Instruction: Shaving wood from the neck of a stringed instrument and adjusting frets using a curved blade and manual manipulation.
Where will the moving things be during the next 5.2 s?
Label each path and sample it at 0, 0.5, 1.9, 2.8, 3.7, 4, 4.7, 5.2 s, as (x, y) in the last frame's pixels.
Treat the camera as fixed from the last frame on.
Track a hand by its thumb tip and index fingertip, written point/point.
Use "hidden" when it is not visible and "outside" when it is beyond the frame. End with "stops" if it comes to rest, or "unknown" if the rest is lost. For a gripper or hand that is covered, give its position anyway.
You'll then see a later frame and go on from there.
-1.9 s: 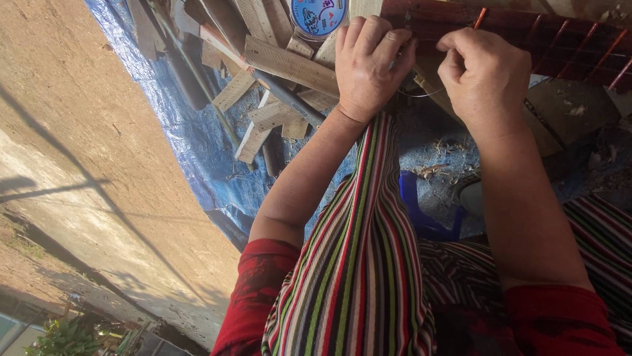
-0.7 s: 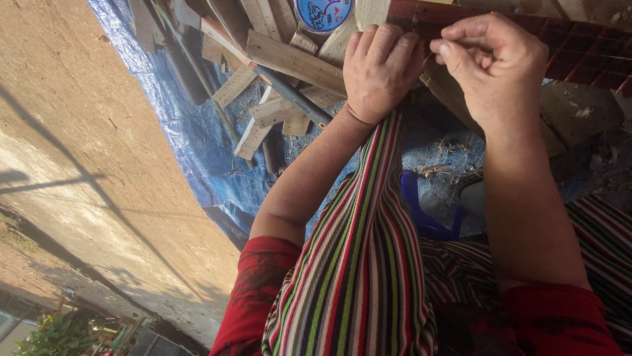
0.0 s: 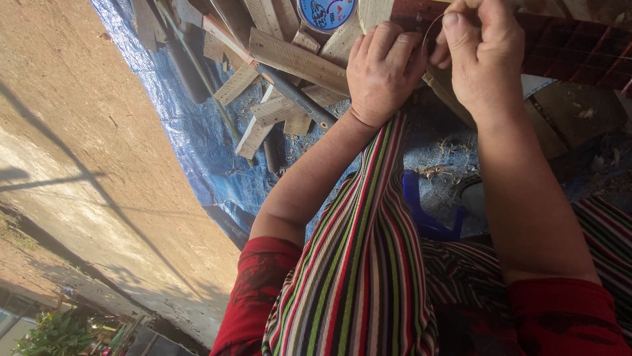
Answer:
thin clear nylon string: (432, 26) (430, 19) (412, 44) (399, 59) (393, 89) (406, 72) (419, 77) (421, 73)
left hand: (422, 37)/(414, 40) (425, 23)/(417, 22) (398, 51)/(372, 66) (376, 76)/(355, 91) (386, 95)/(375, 101) (397, 51)/(388, 47) (409, 78)/(409, 67) (410, 81)/(411, 78)
right hand: (450, 11)/(449, 20) (438, 12)/(437, 25) (435, 33)/(431, 35) (434, 39)/(429, 39) (400, 80)/(399, 86) (407, 77)/(407, 88) (429, 78)/(435, 87) (436, 63)/(439, 66)

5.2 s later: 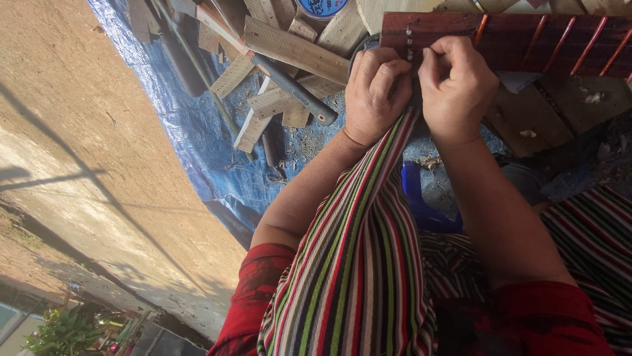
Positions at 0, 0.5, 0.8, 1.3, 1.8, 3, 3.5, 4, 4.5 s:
red-brown wooden stringed instrument: (523, 43) (523, 43) (523, 43) (523, 43) (523, 43) (523, 43) (523, 43) (523, 43) (557, 41)
thin clear nylon string: (416, 60) (409, 58) (396, 56) (392, 62) (401, 59) (398, 59) (394, 70) (401, 57) (398, 53)
left hand: (405, 69)/(405, 66) (405, 55)/(399, 59) (398, 56)/(395, 52) (381, 65)/(380, 53) (392, 57)/(380, 50) (394, 51)/(373, 48) (389, 58)/(378, 55) (388, 57)/(382, 60) (384, 56)/(374, 67)
right hand: (431, 50)/(434, 53) (421, 49)/(426, 53) (409, 54)/(405, 69) (399, 84)/(399, 59) (403, 83)/(397, 58) (386, 87)/(387, 62) (378, 97)/(379, 66) (415, 69)/(408, 57) (408, 46)/(399, 40)

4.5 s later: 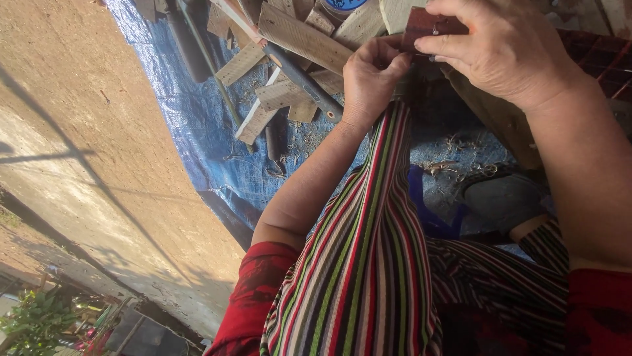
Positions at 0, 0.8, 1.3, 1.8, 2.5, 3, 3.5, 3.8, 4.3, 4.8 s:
red-brown wooden stringed instrument: (583, 57) (596, 52) (421, 31) (482, 40) (570, 52) stops
thin clear nylon string: (421, 54) (420, 52) (420, 51) (434, 15) (408, 44) (440, 83) (447, 113) (462, 118) (529, 144) (512, 138)
left hand: (406, 57)/(394, 67) (406, 52)/(393, 63) (407, 51)/(394, 63) (417, 15)/(405, 30) (405, 43)/(402, 56) (433, 84)/(419, 87) (420, 102)/(413, 99) (412, 114)/(421, 110) (494, 156)/(490, 151) (472, 136)/(469, 133)
right hand: (433, 48)/(426, 42) (434, 27)/(437, 31) (434, 35)/(439, 36) unknown

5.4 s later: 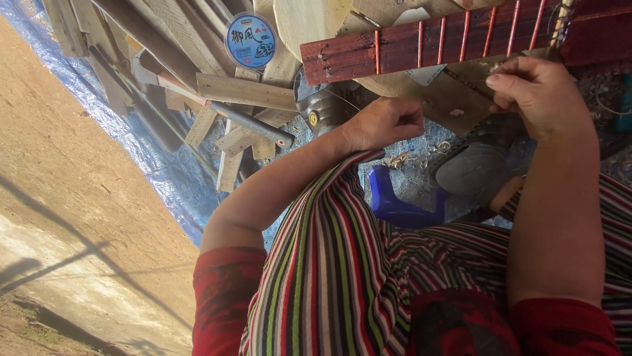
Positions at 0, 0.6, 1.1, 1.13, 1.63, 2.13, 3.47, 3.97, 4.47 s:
thin clear nylon string: (459, 111) (408, 113) (460, 96) (459, 97) (452, 98) (285, 95) hidden hidden hidden
left hand: (419, 130)/(417, 129) (361, 118)/(360, 118) (402, 124)/(401, 126) (401, 125)/(401, 127) (386, 126)/(383, 127) (381, 130)/(381, 131) (379, 136)/(371, 137) (410, 140)/(413, 122) (488, 86)/(522, 63)
right hand: (491, 77)/(492, 80) (538, 63)/(537, 63) (576, 27)/(582, 30) (575, 27)/(583, 29) (543, 50)/(547, 53) (574, 21)/(574, 21) (593, 48)/(591, 47) (582, 41)/(586, 38) (583, 28)/(587, 30)

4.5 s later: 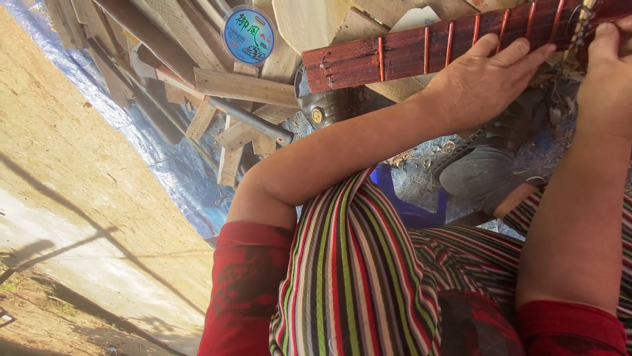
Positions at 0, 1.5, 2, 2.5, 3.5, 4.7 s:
red-brown wooden stringed instrument: (479, 32) (479, 32) (479, 32) (479, 32) (479, 32) (566, 45)
thin clear nylon string: hidden hidden hidden (620, 120) outside hidden
left hand: (498, 87)/(536, 63) (389, 117)/(391, 109) (320, 111)/(322, 106) (306, 110)/(306, 104) (267, 156)/(267, 153) (357, 41)/(357, 10)
right hand: (608, 25)/(612, 27) (608, 41)/(618, 46) (605, 19)/(607, 25) (560, 46)/(556, 66) (546, 78)/(565, 58) (523, 84)/(536, 62)

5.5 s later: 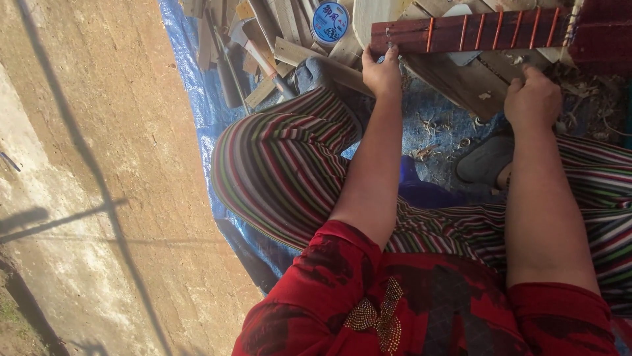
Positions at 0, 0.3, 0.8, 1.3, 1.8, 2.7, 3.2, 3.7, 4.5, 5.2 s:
red-brown wooden stringed instrument: (538, 28) (545, 28) (553, 23) stops
thin clear nylon string: (607, 125) (608, 127) (533, 59) (555, 49) (552, 64) (568, 47) (561, 42) (558, 53) (547, 38) (549, 38)
long dark curved blade: hidden hidden hidden hidden (622, 170) (622, 170) (622, 170) (622, 170) (592, 185) outside
left hand: (393, 47)/(372, 44) (393, 48)/(369, 48) (532, 53)/(536, 45) (546, 47)/(538, 55) (546, 64)/(540, 66) (551, 39)/(561, 30) (550, 37)/(549, 36) (555, 40)/(545, 47) (547, 39)/(539, 46) (551, 40)/(545, 44)
right hand: (515, 78)/(525, 67) (514, 78)/(526, 65) (525, 70)/(519, 63) (586, 76)/(618, 35) unknown

